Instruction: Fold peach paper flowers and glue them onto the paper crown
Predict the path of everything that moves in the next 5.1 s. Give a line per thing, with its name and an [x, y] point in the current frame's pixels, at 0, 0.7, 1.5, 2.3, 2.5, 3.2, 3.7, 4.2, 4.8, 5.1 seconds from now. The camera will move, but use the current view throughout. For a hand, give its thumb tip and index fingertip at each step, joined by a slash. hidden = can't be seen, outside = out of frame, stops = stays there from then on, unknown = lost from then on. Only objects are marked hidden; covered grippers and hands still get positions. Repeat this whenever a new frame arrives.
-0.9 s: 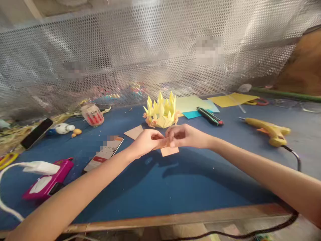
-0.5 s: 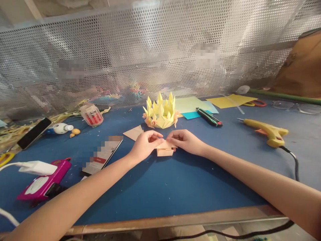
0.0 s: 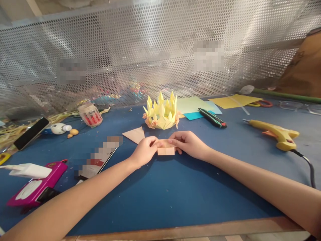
peach origami paper: [166, 148] [168, 150] [163, 140] [162, 137] [160, 139] [163, 141] [164, 140] [164, 143] [166, 146] [165, 146]
left hand: [163, 141]/[156, 148] [168, 145]/[155, 152] [161, 137]/[151, 139] [164, 139]/[152, 127] [163, 139]/[147, 128] [168, 140]/[167, 145] [167, 140]/[168, 142] [171, 145]/[167, 149] [171, 144]/[172, 145] [171, 146]/[172, 145]
right hand: [166, 141]/[170, 146] [167, 141]/[169, 146] [165, 150]/[173, 145] [173, 143]/[167, 147] [175, 146]/[163, 148] [178, 144]/[170, 148] [179, 145]/[169, 149] [182, 144]/[172, 149] [184, 149]/[171, 151] [176, 142]/[180, 135]

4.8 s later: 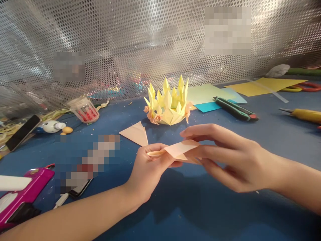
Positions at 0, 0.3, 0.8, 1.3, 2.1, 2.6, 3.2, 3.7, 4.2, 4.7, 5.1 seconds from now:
peach origami paper: [177, 151] [175, 152] [182, 154] [182, 161] [185, 161] [189, 163] [191, 163] [183, 157] [188, 164] [192, 167] [193, 168]
left hand: [183, 148]/[185, 149] [184, 151]/[185, 150] [195, 157]/[197, 164] [193, 158]/[184, 168] [187, 156]/[195, 162] [181, 152]/[191, 149] [185, 155]/[192, 155] [175, 142]/[179, 147] [177, 145]/[177, 156] [186, 150]/[182, 157] [185, 148]/[182, 157]
right hand: [205, 157]/[185, 160] [192, 146]/[199, 135] [188, 147]/[185, 148] [191, 153]/[185, 147] [194, 148]/[187, 151] [192, 150]/[195, 154] [192, 151]/[191, 157] [180, 145]/[180, 147] [183, 146]/[188, 157] [182, 148]/[182, 156] [182, 148]/[181, 156]

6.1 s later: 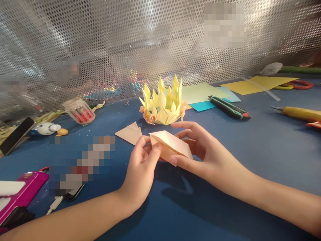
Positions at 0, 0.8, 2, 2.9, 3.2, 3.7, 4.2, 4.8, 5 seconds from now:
peach origami paper: [171, 147] [167, 142] [162, 145] [171, 155] [175, 161] [170, 161] [170, 160] [174, 162] [174, 163]
left hand: [161, 141]/[160, 147] [176, 149]/[172, 136] [173, 146]/[173, 134] [175, 151]/[165, 141] [179, 162]/[174, 147] [172, 147]/[172, 141] [170, 147]/[165, 142] [174, 154]/[167, 134] [174, 154]/[167, 134]
right hand: [169, 156]/[171, 131] [188, 138]/[176, 142] [177, 147]/[171, 150] [176, 142]/[182, 145] [178, 147]/[187, 150] [180, 147]/[180, 146] [184, 155]/[169, 151] [179, 149]/[172, 152] [177, 151]/[171, 149]

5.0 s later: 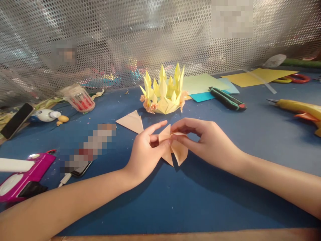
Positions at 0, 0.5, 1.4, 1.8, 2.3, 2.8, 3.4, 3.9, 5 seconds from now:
peach origami paper: [173, 146] [174, 148] [177, 151] [174, 144] [176, 145] [176, 146] [171, 142] [171, 140] [167, 154]
left hand: [173, 139]/[167, 122] [176, 141]/[168, 123] [180, 142]/[174, 126] [174, 136]/[169, 128] [172, 134]/[168, 143] [172, 131]/[170, 138] [168, 128]/[163, 137] [164, 127]/[165, 134] [160, 170]/[170, 165]
right hand: [176, 136]/[170, 134] [179, 138]/[172, 130] [177, 141]/[174, 127] [173, 124]/[174, 141] [175, 128]/[177, 139] [173, 132]/[174, 139] [170, 132]/[175, 142] [173, 130]/[181, 143] [178, 157]/[177, 165]

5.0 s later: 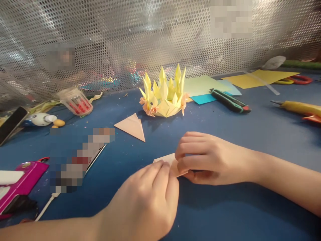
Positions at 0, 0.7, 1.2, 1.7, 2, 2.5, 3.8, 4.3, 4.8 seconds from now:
peach origami paper: [170, 163] [169, 167] [170, 167] [171, 168] [172, 166] [172, 166] [172, 167] [175, 167] [176, 174]
left hand: [163, 184]/[173, 175] [166, 202]/[171, 175] [169, 187]/[175, 164] [156, 179]/[163, 188] [161, 170]/[161, 183] [160, 165]/[158, 179] [156, 166]/[158, 177] [159, 184]/[172, 182] [163, 186]/[179, 178]
right hand: [182, 166]/[181, 176] [191, 179]/[183, 180] [183, 175]/[178, 171] unknown

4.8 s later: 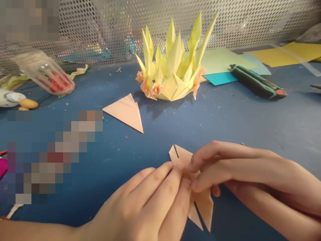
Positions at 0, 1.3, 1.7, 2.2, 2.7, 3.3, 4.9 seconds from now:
peach origami paper: [191, 185] [190, 183] [191, 181] [194, 181] [190, 180] [185, 177] [193, 175]
left hand: [171, 204]/[192, 189] [169, 201]/[182, 202] [173, 209]/[187, 195] [177, 211]/[192, 183] [188, 198]/[186, 196] [174, 174]/[180, 188] [179, 215]/[191, 185]
right hand: [220, 179]/[195, 195] [208, 186]/[205, 194] [216, 189]/[220, 207] [214, 197]/[208, 199] [207, 181]/[210, 186] [196, 181]/[196, 183] [201, 169]/[202, 176]

